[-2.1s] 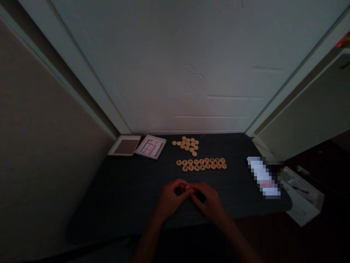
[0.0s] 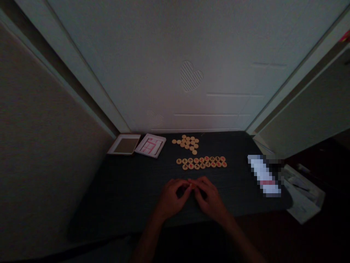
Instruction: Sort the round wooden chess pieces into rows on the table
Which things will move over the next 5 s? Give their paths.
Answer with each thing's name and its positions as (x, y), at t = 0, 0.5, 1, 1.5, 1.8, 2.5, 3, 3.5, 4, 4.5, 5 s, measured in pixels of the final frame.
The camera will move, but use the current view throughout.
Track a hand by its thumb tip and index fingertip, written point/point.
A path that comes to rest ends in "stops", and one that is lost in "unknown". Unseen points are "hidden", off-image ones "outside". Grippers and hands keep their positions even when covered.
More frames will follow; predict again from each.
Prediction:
round wooden chess piece: (191, 185) (192, 184) (193, 186) (192, 186) (193, 185) (192, 186) (179, 173) (178, 168) stops
round wooden chess piece: (196, 140) (196, 140) (196, 140) (196, 140) (196, 140) (196, 140) (196, 140) (196, 140) (196, 140) (196, 141) (203, 143)
left hand: (191, 188)/(193, 188) (192, 190)/(192, 184) (191, 193)/(193, 184) (192, 190)/(192, 184) (193, 191)/(193, 183) (191, 192)/(193, 184) (179, 178)/(179, 171) (178, 173)/(177, 168) (179, 174)/(179, 167) (176, 174)/(176, 172) (178, 174)/(178, 174)
right hand: (196, 190)/(189, 181) (194, 187)/(193, 180) (192, 188)/(197, 187) (196, 186)/(197, 186) (197, 185)/(197, 185) (194, 187)/(196, 185) (199, 182)/(199, 179) (199, 182)/(198, 180) (200, 176)/(198, 173) (204, 144)/(193, 143) (205, 145)/(201, 144)

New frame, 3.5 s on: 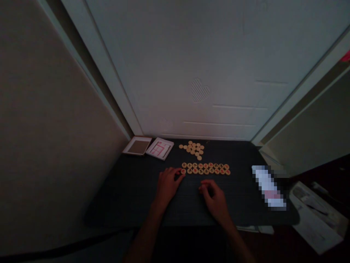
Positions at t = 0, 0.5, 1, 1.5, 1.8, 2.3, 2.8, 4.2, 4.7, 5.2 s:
round wooden chess piece: (202, 148) (202, 148) (202, 147) (208, 150) hidden hidden hidden (195, 185) stops
left hand: (183, 175)/(183, 171) (184, 176)/(184, 171) (182, 176)/(182, 174) (183, 177)/(183, 176) (185, 179)/(185, 179) (188, 183)/(189, 184) (192, 190)/(193, 189) (192, 186)/(196, 185) (195, 191)/(195, 185) (194, 189)/(195, 182)
right hand: (202, 186)/(201, 184) (203, 179)/(201, 177) (209, 151)/(199, 148) (210, 151)/(206, 151) (209, 156)/(205, 154) (202, 193)/(194, 188) (202, 193)/(196, 189) (195, 189)/(194, 184) (197, 186)/(195, 185) (199, 186)/(195, 183)

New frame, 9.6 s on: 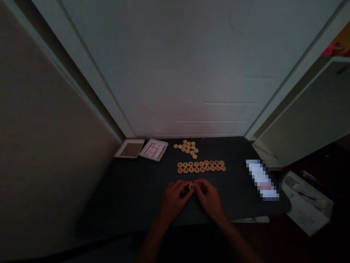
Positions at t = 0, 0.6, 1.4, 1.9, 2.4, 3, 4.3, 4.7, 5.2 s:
round wooden chess piece: (191, 186) (172, 166) stops
round wooden chess piece: (195, 156) (195, 156) (195, 156) (199, 155) (201, 164) (190, 187) stops
left hand: (192, 191)/(193, 185) (173, 168)/(173, 165) (173, 169)/(172, 163) (170, 168)/(169, 174) (179, 177)/(174, 186) (187, 184)/(189, 185) (190, 188)/(191, 181) (189, 187)/(191, 181) (188, 185)/(190, 183)
right hand: (195, 185)/(193, 184) (195, 185)/(192, 184) (198, 152)/(193, 151) (201, 156)/(199, 153) (202, 167)/(198, 162) (190, 190)/(188, 186) (193, 188)/(190, 182) stops

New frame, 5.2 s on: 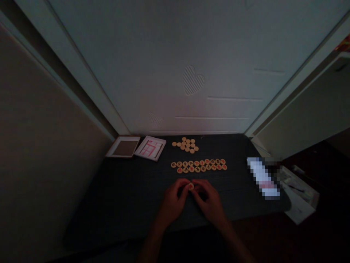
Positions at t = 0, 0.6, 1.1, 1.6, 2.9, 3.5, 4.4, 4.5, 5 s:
round wooden chess piece: (191, 186) (193, 185) (193, 186) (193, 186) (192, 186) (193, 186) (192, 185) (190, 186) (171, 172)
left hand: (189, 187)/(191, 184) (191, 190)/(192, 184) (193, 190)/(194, 186) (192, 188)/(193, 185) (192, 187)/(191, 185) (190, 186)/(193, 184) (192, 190)/(194, 183) (191, 191)/(193, 184) (172, 176)/(171, 171)

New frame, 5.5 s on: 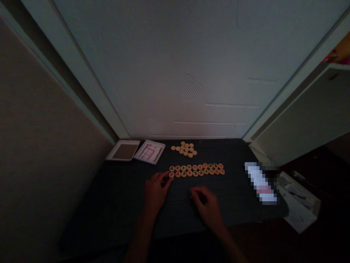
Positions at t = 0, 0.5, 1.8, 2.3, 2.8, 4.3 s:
round wooden chess piece: (195, 153) (194, 153) (192, 190) (189, 191) (189, 192) (223, 179)
left hand: (172, 179)/(170, 173) (170, 180)/(169, 176) (189, 189)/(190, 188) (191, 192)/(189, 190) (188, 191)/(190, 191) (188, 193)/(190, 194)
right hand: (193, 194)/(190, 193) (193, 154)/(194, 148) (191, 193)/(189, 186) (191, 197)/(186, 187) (189, 197)/(186, 189) (223, 182)/(223, 180)

